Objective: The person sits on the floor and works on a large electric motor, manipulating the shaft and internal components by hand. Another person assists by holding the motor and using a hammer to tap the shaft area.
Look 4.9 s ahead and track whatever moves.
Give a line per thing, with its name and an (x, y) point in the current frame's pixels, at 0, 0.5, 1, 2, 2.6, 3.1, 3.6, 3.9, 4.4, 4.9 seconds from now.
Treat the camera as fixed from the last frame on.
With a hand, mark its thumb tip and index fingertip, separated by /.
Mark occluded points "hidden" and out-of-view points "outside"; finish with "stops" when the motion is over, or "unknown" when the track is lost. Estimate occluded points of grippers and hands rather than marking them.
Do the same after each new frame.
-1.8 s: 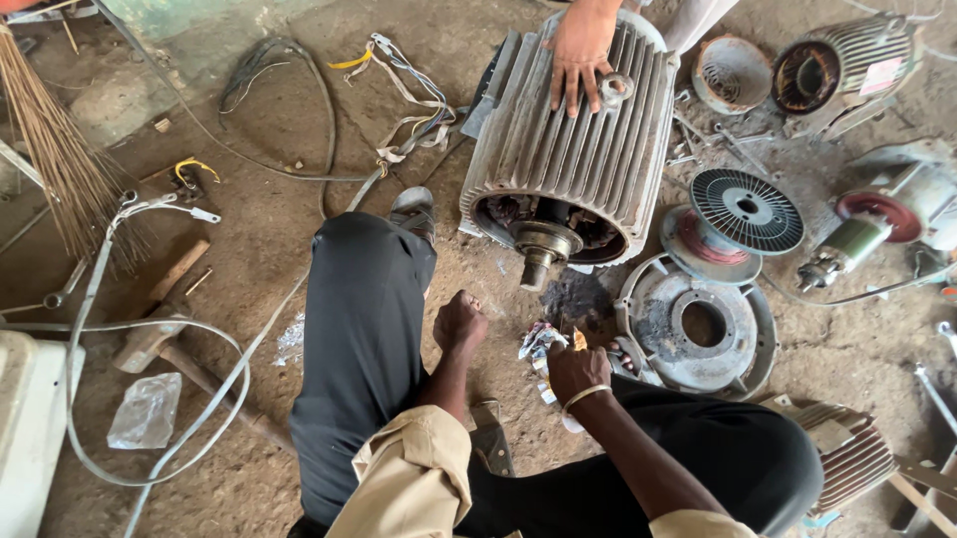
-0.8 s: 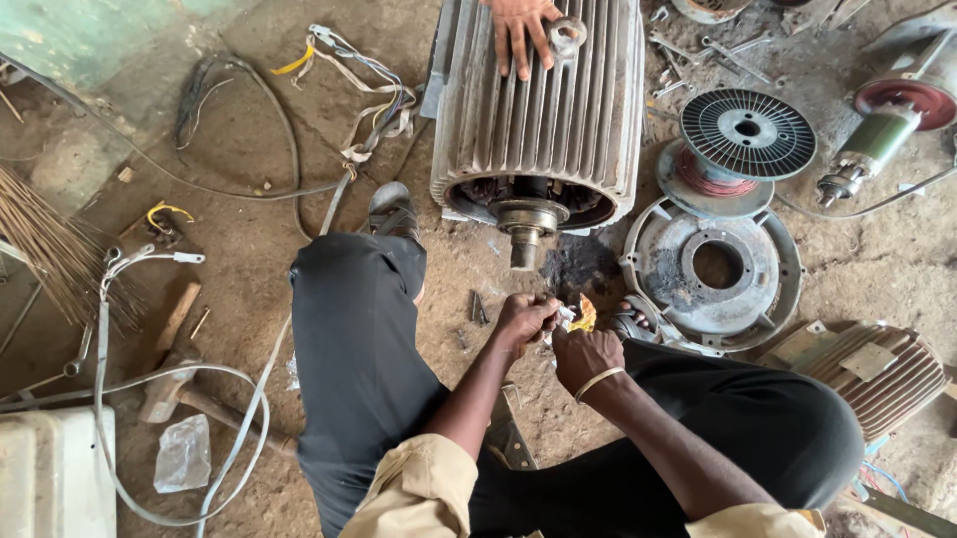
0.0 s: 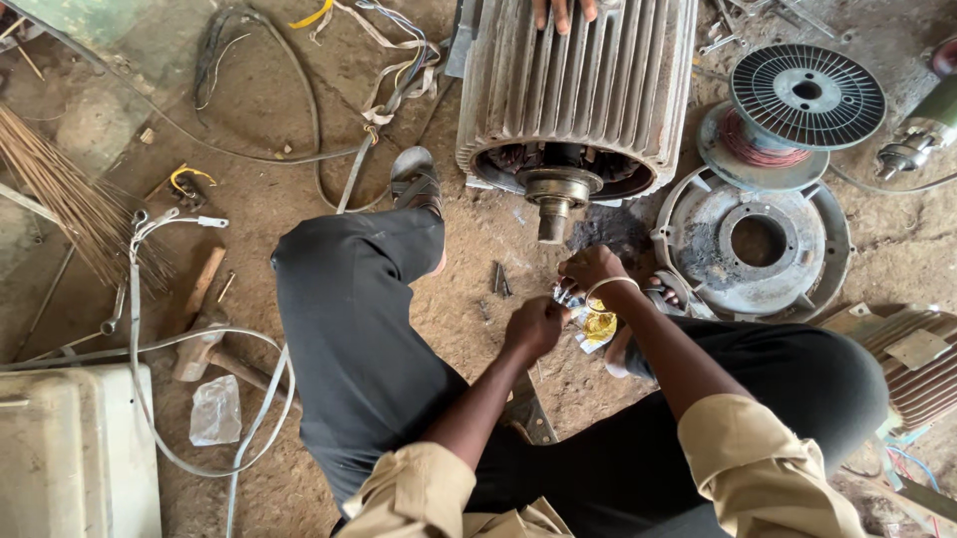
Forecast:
crumpled white and yellow paper: (588, 317) (587, 316) (583, 298) stops
left hand: (567, 310)/(563, 320) (539, 318)/(541, 328) (577, 272)/(570, 284) (518, 193)/(512, 194) (520, 208)/(519, 208) (514, 264)/(509, 268) (518, 250)/(513, 255) (518, 250)/(514, 254) (516, 253)/(512, 256) (519, 264)/(512, 268)
right hand: (556, 281)/(548, 269) (572, 307)/(565, 275) (559, 354)/(570, 359) (602, 284)/(622, 287) (584, 197)/(587, 204) (573, 253)/(591, 253) (574, 299)/(577, 303) (577, 299)/(579, 304) (575, 302)/(578, 307) (573, 314)/(584, 313)

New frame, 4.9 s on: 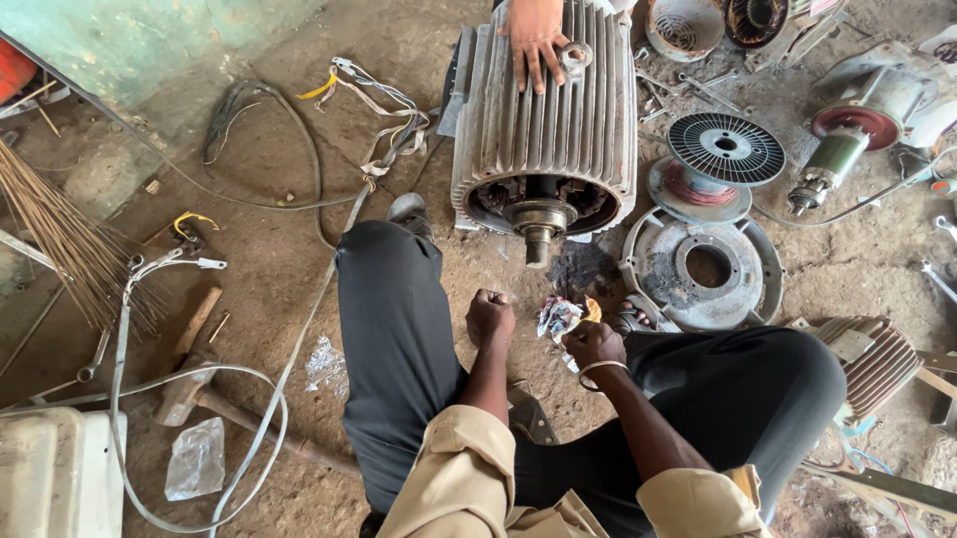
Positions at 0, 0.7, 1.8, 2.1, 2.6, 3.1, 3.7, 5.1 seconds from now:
left hand: (507, 291)/(500, 297) (512, 297)/(505, 303) (513, 292)/(487, 294) (538, 223)/(528, 210) (560, 234)/(555, 223) (565, 318)/(556, 310) (556, 336)/(547, 327) (528, 336)/(518, 326)
right hand: (559, 334)/(568, 335) (549, 341)/(557, 354) (534, 371)/(546, 359) (543, 332)/(546, 315) (597, 277)/(614, 265) (559, 319)/(545, 314) (560, 329)/(549, 323) (537, 320)/(539, 319)

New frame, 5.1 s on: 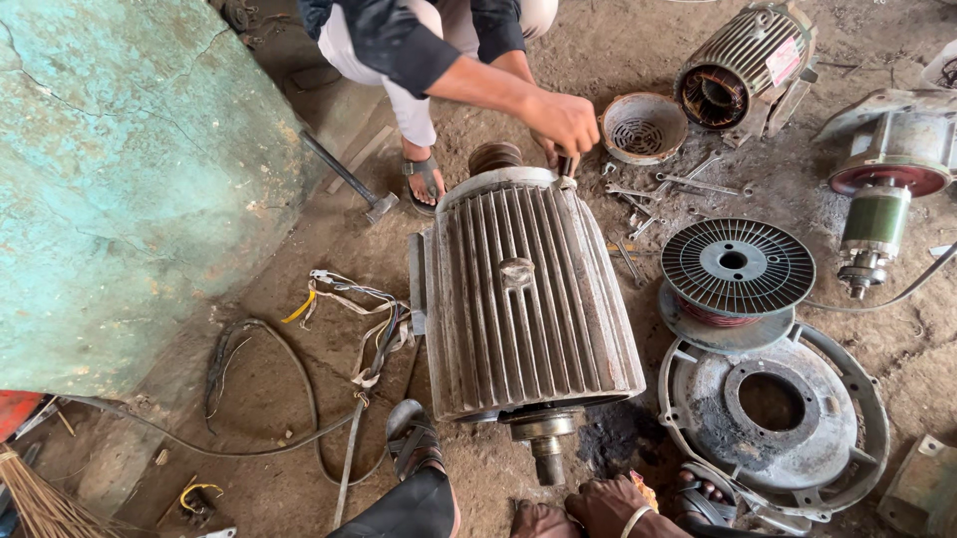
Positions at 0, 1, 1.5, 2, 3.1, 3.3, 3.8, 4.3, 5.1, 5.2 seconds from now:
left hand: (579, 534)/(564, 519) (569, 534)/(554, 519) (567, 535)/(551, 519) (557, 537)/(542, 519) outside outside outside outside stops
right hand: (582, 516)/(585, 511) (580, 518)/(582, 511) (583, 529)/(585, 513) (583, 532)/(581, 518) (570, 536)/(579, 524) (572, 533)/(579, 523) (574, 531)/(584, 530) stops

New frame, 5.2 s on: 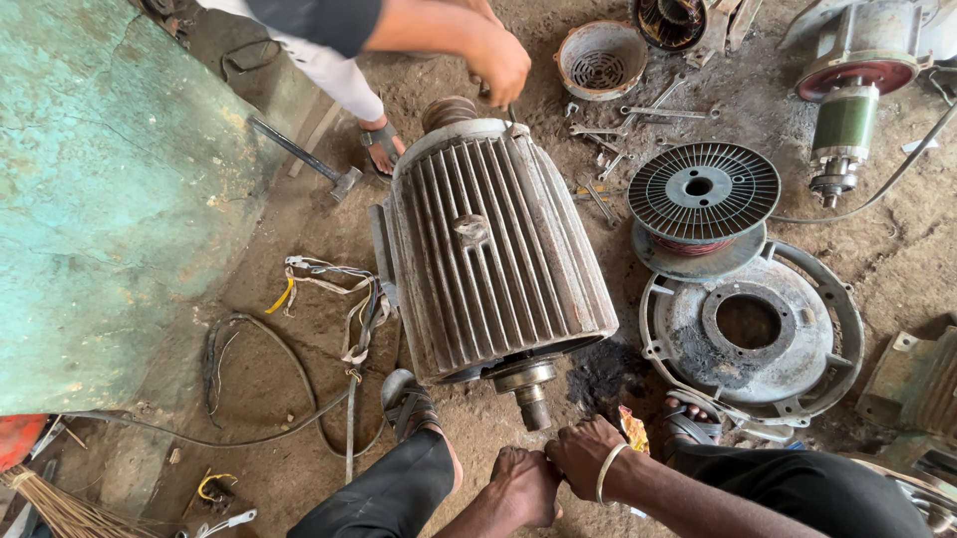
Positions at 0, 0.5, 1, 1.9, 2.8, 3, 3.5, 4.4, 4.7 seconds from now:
left hand: (541, 505)/(535, 489) (536, 488)/(524, 473) (540, 495)/(526, 481) (542, 504)/(527, 488) (519, 504)/(512, 478) (517, 504)/(509, 480) stops
right hand: (573, 468)/(581, 466) (565, 465)/(575, 463) (573, 468)/(575, 462) (573, 464)/(564, 456) (567, 454)/(555, 442) (564, 454)/(556, 443) stops

